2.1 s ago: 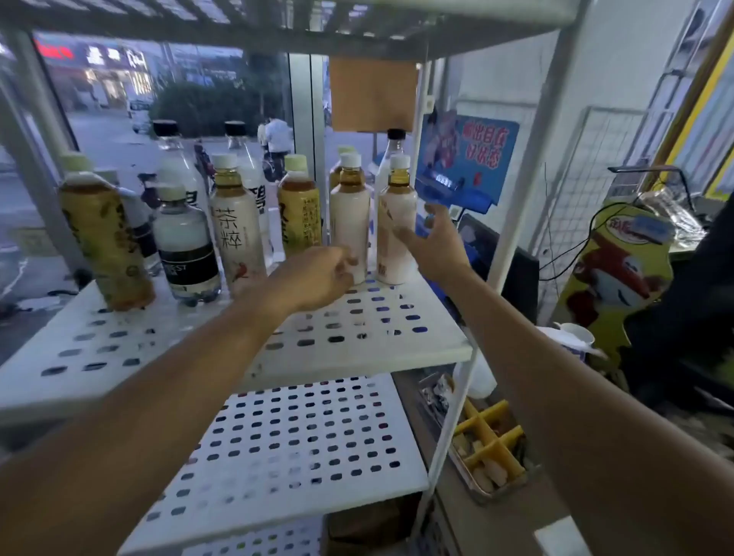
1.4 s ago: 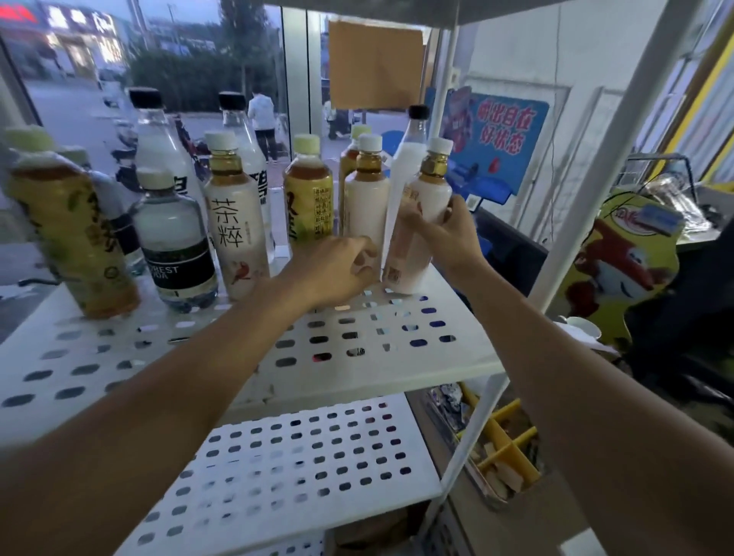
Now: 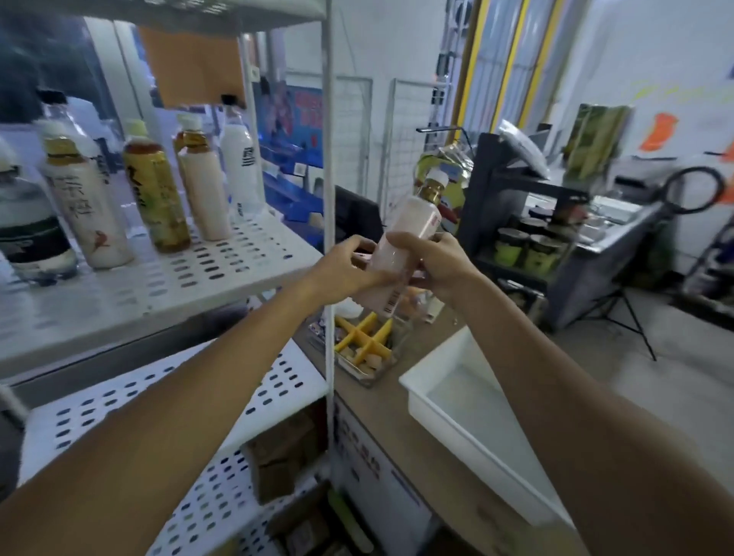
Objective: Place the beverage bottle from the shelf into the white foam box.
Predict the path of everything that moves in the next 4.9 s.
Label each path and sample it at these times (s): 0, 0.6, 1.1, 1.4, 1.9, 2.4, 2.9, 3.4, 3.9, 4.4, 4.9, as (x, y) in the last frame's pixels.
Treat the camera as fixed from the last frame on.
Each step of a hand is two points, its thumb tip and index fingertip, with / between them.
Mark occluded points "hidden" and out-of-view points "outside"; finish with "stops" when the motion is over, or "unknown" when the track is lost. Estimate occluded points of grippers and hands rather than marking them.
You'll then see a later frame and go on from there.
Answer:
white-label tea bottle: (404, 238) (490, 332) (467, 370) (452, 377) (449, 378) (442, 382) stops
left hand: (402, 280)/(386, 253) (491, 367)/(472, 344) (467, 388)/(455, 367) (446, 400)/(446, 377) (454, 389)/(447, 379) (445, 369)/(445, 355) (351, 314)/(352, 303) (206, 279)/(213, 265) (166, 265)/(172, 251) (192, 243)/(202, 237) (203, 251)/(214, 250)
right hand: (392, 240)/(412, 239) (491, 318)/(495, 332) (462, 365)/(463, 370) (449, 373)/(450, 379) (455, 377)/(454, 383) (457, 364)/(457, 367) (373, 304)/(376, 299) (229, 257)/(239, 247) (208, 239)/(216, 237) (207, 191)/(234, 175) (188, 190)/(216, 173)

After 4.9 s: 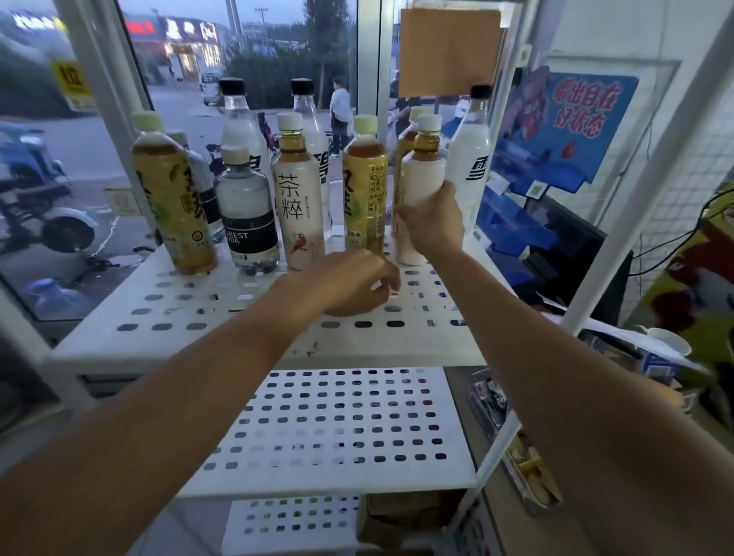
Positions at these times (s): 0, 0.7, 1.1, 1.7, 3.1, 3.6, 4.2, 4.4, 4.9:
white-label tea bottle: (420, 193) (434, 218) (440, 278) (643, 365) outside outside outside stops
left hand: (389, 286)/(401, 284) (394, 295)/(384, 242) (387, 346)/(391, 314) (645, 520)/(580, 437) outside outside outside outside (725, 492)/(732, 478)
right hand: (395, 205)/(432, 187) (420, 221)/(438, 212) (430, 287)/(435, 274) (612, 395)/(660, 377) outside outside outside outside outside

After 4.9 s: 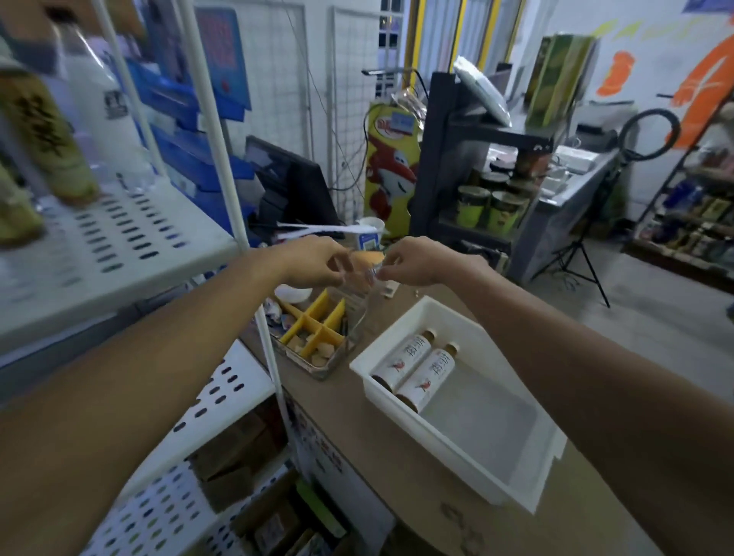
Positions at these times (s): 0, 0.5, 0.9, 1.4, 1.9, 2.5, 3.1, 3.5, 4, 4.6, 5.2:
yellow-label tea bottle: (9, 206) (9, 206) (9, 206) (9, 206) (9, 206) outside outside outside (158, 243) (376, 332) (462, 355)
left hand: (345, 278)/(353, 270) (236, 240)/(237, 229) (8, 245)/(26, 237) outside outside outside outside outside (118, 332)/(125, 302) (355, 407)/(351, 382) (458, 398)/(450, 383)
right hand: (374, 269)/(386, 275) (269, 225)/(297, 233) (74, 227)/(115, 219) outside/(1, 236) outside/(21, 216) outside outside outside (103, 274)/(136, 254) (353, 352)/(371, 343) (459, 359)/(463, 359)

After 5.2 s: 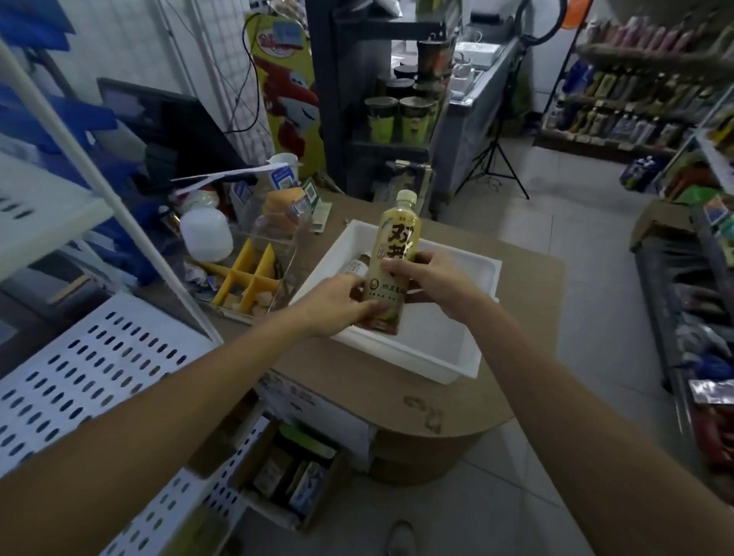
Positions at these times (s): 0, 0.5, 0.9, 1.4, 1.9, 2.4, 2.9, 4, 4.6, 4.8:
yellow-label tea bottle: (391, 264) (406, 270) (403, 288) (396, 294) (394, 306) stops
left hand: (389, 300)/(382, 291) (399, 300)/(394, 292) (389, 305)/(398, 289) (380, 309)/(384, 304) (380, 308)/(381, 307) (383, 270)/(386, 269) (344, 252)/(344, 254) outside outside outside
right hand: (383, 264)/(390, 265) (400, 270)/(404, 275) (395, 287)/(402, 295) (386, 294)/(399, 301) (394, 289)/(402, 300) (391, 266)/(394, 274) (357, 252)/(355, 246) outside outside outside

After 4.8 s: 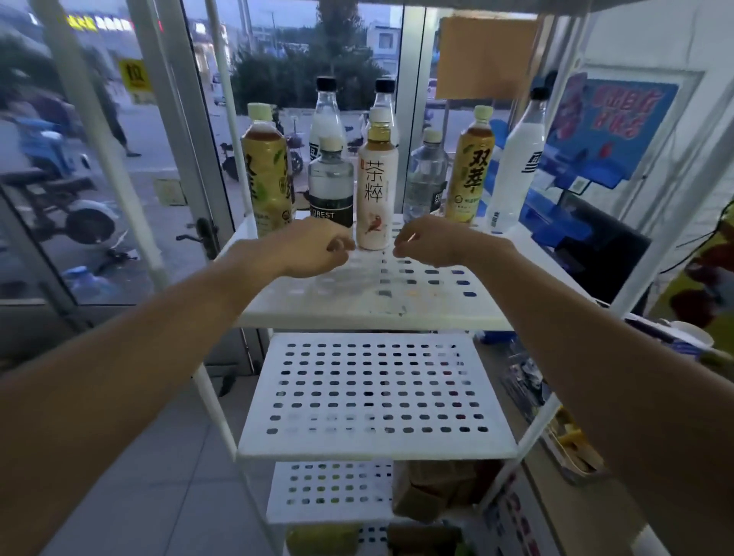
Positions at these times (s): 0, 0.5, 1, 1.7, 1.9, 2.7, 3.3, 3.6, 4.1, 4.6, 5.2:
white-label tea bottle: (376, 183) (378, 179) (384, 187) (439, 219) (490, 267) outside outside outside outside outside outside
left hand: (346, 250)/(354, 247) (357, 244)/(370, 241) (354, 231)/(360, 222) (421, 269)/(417, 240) (471, 312)/(467, 285) outside outside outside outside outside outside
right hand: (393, 247)/(397, 239) (361, 188)/(390, 169) (370, 185)/(386, 181) (431, 223)/(435, 210) (482, 268)/(482, 258) outside outside outside outside outside outside

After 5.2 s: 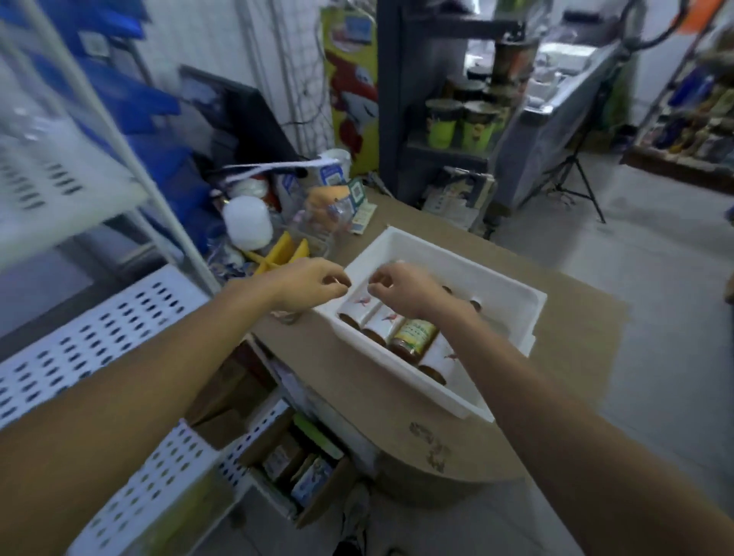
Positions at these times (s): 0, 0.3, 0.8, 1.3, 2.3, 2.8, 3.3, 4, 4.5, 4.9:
clear soda bottle with black label: outside outside outside outside outside outside outside (280, 291) (440, 333) (465, 332)
left hand: (343, 286)/(347, 286) (196, 291)/(204, 288) outside outside outside outside outside (239, 380)/(237, 343) (446, 390)/(423, 363) (473, 364)/(453, 348)
right hand: (363, 285)/(364, 286) (228, 295)/(245, 292) outside outside outside outside outside (237, 302)/(253, 306) (437, 331)/(451, 329) (455, 324)/(469, 322)

